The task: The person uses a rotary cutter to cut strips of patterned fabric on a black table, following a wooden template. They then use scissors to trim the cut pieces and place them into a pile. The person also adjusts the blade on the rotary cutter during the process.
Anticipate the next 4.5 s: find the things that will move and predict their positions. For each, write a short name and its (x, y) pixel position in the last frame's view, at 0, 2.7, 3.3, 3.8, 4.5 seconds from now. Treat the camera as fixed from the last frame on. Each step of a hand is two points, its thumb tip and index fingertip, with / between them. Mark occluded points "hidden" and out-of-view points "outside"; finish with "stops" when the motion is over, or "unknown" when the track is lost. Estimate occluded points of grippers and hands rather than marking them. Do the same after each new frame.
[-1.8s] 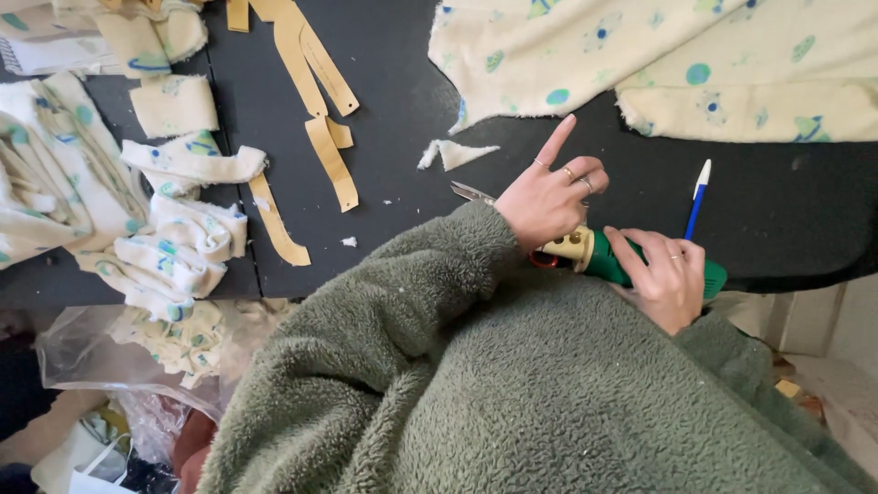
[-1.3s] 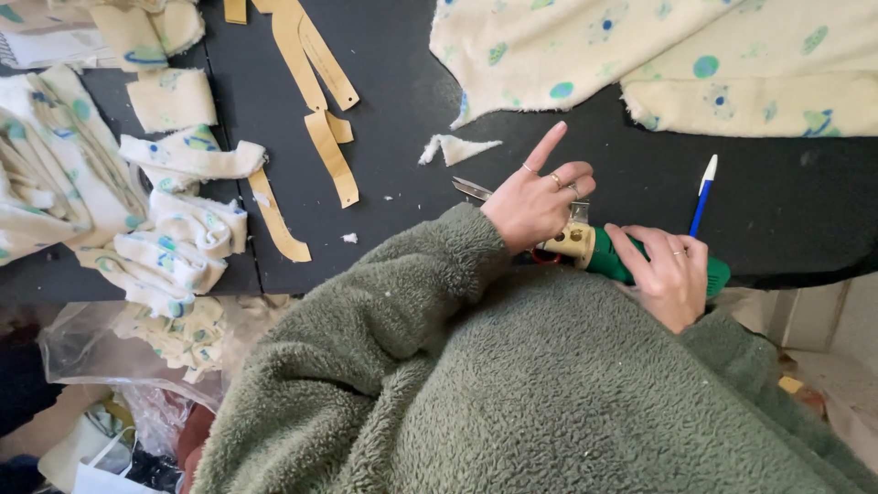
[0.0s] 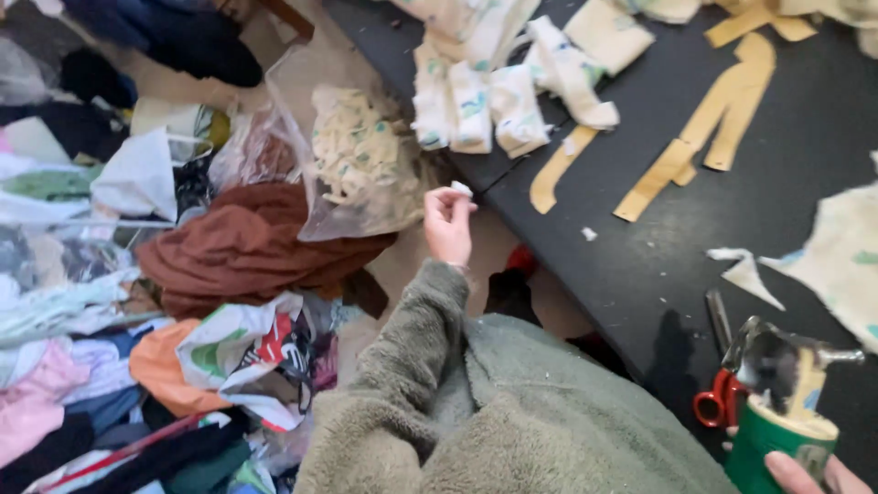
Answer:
green electric rotary cutter: (785, 425) (308, 145) (305, 169) (298, 177) (280, 169)
left hand: (462, 194)/(457, 195) (317, 154)/(322, 139) (317, 190)/(331, 168) (305, 192)/(326, 175) (290, 190)/(293, 149)
right hand: (766, 448)/(766, 415) (271, 19)/(256, 18) (212, 152)/(188, 153) (231, 167)/(198, 173) (243, 134)/(211, 149)

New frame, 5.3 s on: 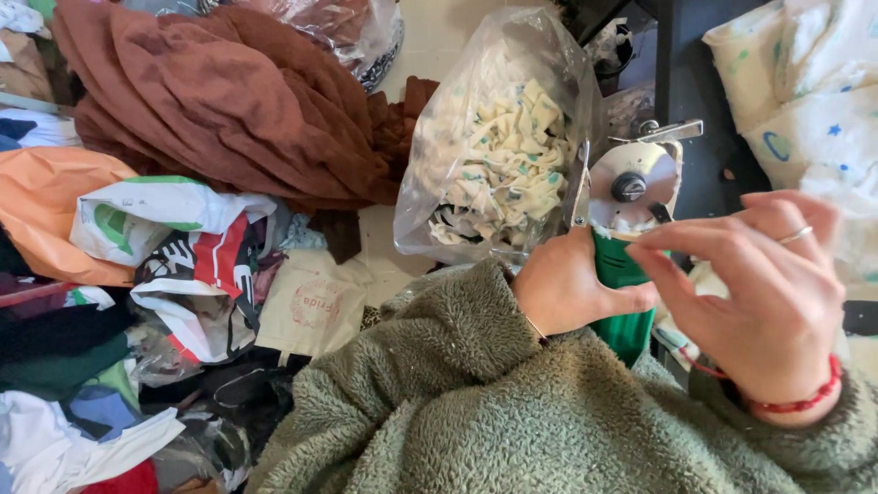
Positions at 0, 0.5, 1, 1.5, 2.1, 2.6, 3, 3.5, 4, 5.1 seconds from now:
green electric rotary cutter: (626, 247) (627, 247) (626, 254) (621, 257) (620, 247) (616, 249) (619, 252) (614, 252) (611, 250) (516, 246)
thin metal pin: (621, 235) (673, 230) (657, 239) (625, 265) (677, 204) (684, 194) (676, 194) (692, 163) (662, 178) (639, 205)
left hand: (659, 303)/(654, 246) (660, 302)/(648, 244) (656, 306)/(648, 261) (650, 312)/(649, 255) (653, 300)/(640, 244) (651, 300)/(635, 250) (652, 306)/(634, 249) (649, 306)/(630, 244) (647, 304)/(625, 247) (490, 203)/(538, 252)
right hand: (647, 241)/(667, 233) (683, 243)/(709, 233) (675, 245)/(695, 236) (654, 260)/(683, 250) (697, 213)/(724, 217) (700, 216)/(731, 229) (694, 209)/(729, 217) (703, 183)/(747, 197) (686, 193)/(722, 210) (663, 207)/(692, 191)

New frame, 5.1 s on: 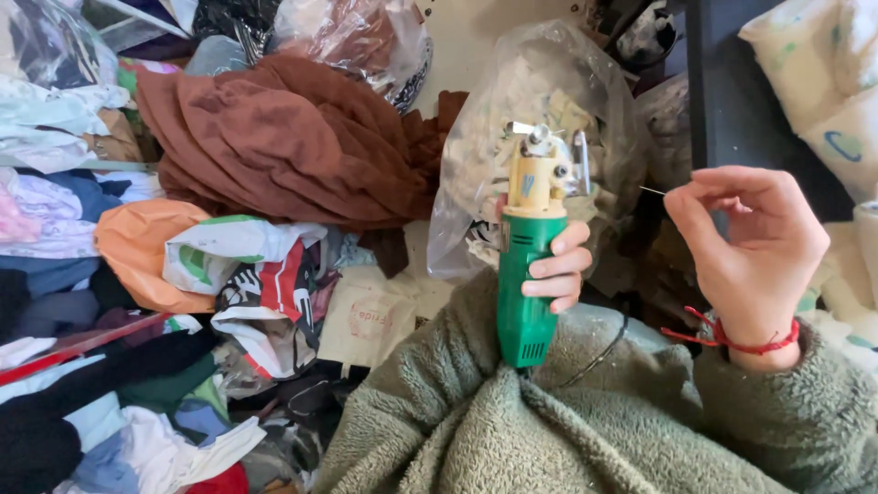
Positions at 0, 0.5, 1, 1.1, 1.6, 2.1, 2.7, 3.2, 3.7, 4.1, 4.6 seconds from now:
green electric rotary cutter: (532, 243) (526, 253) (528, 252) (527, 252) (522, 255) (525, 255) (526, 261) (522, 259) (531, 259) (534, 260) (525, 261)
thin metal pin: (653, 191) (628, 200) (644, 192) (639, 203) (629, 194) (653, 171) (628, 185) (644, 202) (660, 220) (653, 218) (664, 190)
left hand: (503, 203)/(553, 246) (509, 256)/(515, 292) (507, 253)/(520, 291) (505, 249)/(518, 291) (507, 255)/(511, 291) (490, 219)/(515, 294) (495, 228)/(515, 303) (506, 262)/(511, 304) (506, 222)/(522, 305) (513, 235)/(526, 302) (503, 231)/(520, 302)
right hand: (678, 190)/(708, 171) (604, 206)/(621, 189) (611, 192)/(635, 185) (606, 193)/(629, 190) (598, 184)/(614, 184) (633, 174)/(648, 178) (620, 181)/(625, 178) (621, 197)/(627, 203) (636, 221)/(646, 222) (644, 201)/(639, 207) (650, 177)/(660, 174)

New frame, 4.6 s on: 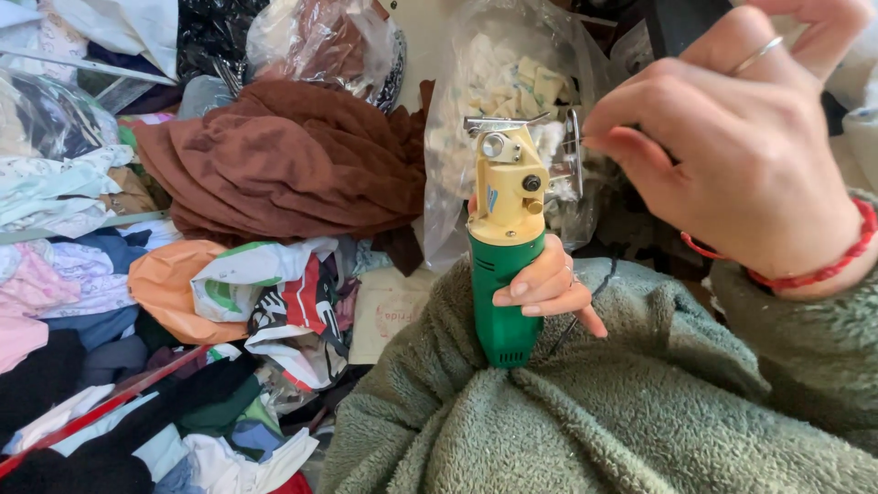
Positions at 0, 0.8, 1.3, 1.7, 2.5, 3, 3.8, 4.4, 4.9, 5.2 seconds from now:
green electric rotary cutter: (506, 243) (531, 262) (499, 261) (489, 256) (504, 250) (539, 393) (511, 327) (536, 288) (558, 268) (602, 293)
thin metal pin: (572, 141) (673, 133) (739, 128) stops
left hand: (479, 217)/(507, 286) (500, 213)/(568, 217) (459, 239)/(533, 221) (442, 234)/(525, 223) (462, 230)/(537, 220) (484, 398)/(578, 352) (469, 330)/(556, 271) (518, 307)/(544, 241) (554, 304)/(529, 222) (566, 287)/(588, 263)
right hand: (608, 128)/(616, 122) (716, 154)/(732, 126) (542, 197)/(530, 171) (555, 174)/(563, 168) (582, 192)/(589, 174) (744, 237)/(762, 223) (594, 237)/(594, 226) (583, 295)/(592, 252) (572, 347)/(581, 277) (631, 322)/(622, 247)

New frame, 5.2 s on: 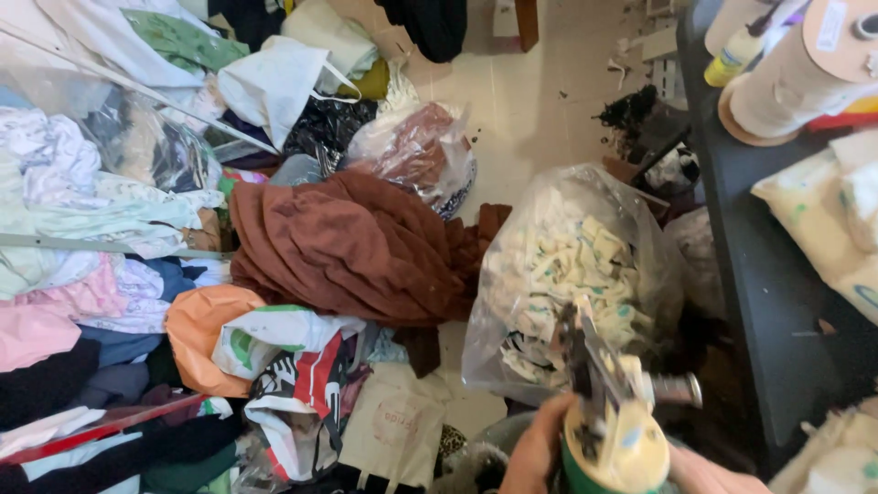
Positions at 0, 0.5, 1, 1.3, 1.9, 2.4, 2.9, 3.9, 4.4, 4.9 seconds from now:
green electric rotary cutter: (613, 439) (618, 406) (606, 401) (559, 398) (551, 401) (593, 403) (591, 400) (591, 403) stops
thin metal pin: (805, 333) (805, 333) (805, 333) (762, 313) (723, 295) (729, 315) (657, 404) (691, 415) (689, 422) (687, 429)
left hand: (575, 418)/(592, 392) (594, 409)/(590, 361) (608, 440)/(587, 350) (579, 440)/(568, 361) (585, 444)/(567, 372) (627, 458)/(604, 371) (631, 461)/(603, 366) (636, 462)/(595, 372) (638, 462)/(600, 363) (642, 464)/(603, 369)
right hand: (649, 491)/(650, 411) (664, 454)/(646, 402) (647, 422)/(650, 369) (739, 312)/(748, 292) (726, 293)/(730, 294) (733, 320)/(738, 319) (647, 368)/(689, 385) (678, 387)/(710, 424) (654, 385)/(692, 435) (683, 384)/(714, 413)

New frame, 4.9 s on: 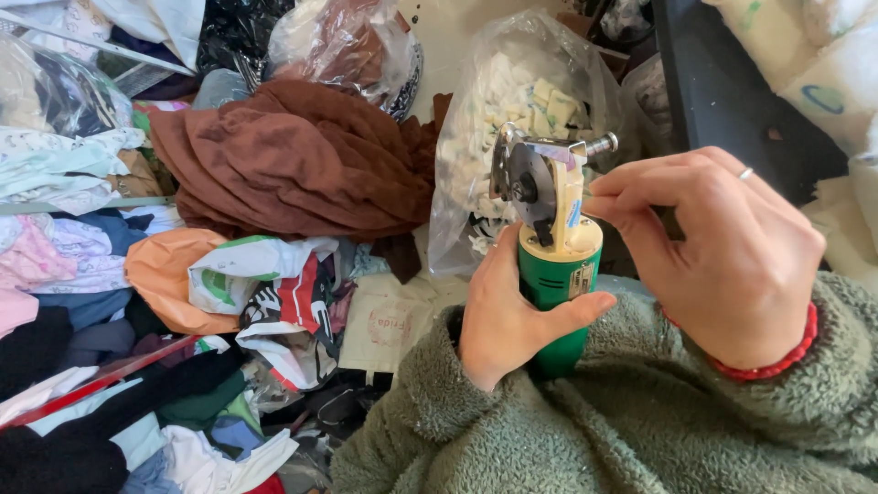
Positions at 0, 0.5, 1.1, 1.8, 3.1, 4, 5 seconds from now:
green electric rotary cutter: (558, 257) (552, 255) (561, 254) (557, 260) (584, 253) (578, 254) (587, 252)
thin metal pin: (583, 193) (581, 176) (594, 183) (612, 160) (649, 189) (461, 215) (497, 229)
left hand: (607, 301)/(563, 224) (603, 299)/(553, 228) (609, 301)/(562, 229) (606, 302)/(560, 232) (625, 303)/(552, 228) (624, 305)/(544, 234) (631, 309)/(540, 225)
right hand: (611, 184)/(634, 195) (608, 190)/(674, 204) (611, 194)/(699, 228) (635, 176)/(717, 219) (702, 201)/(713, 196) (528, 230)/(517, 235) (593, 269)/(546, 257)

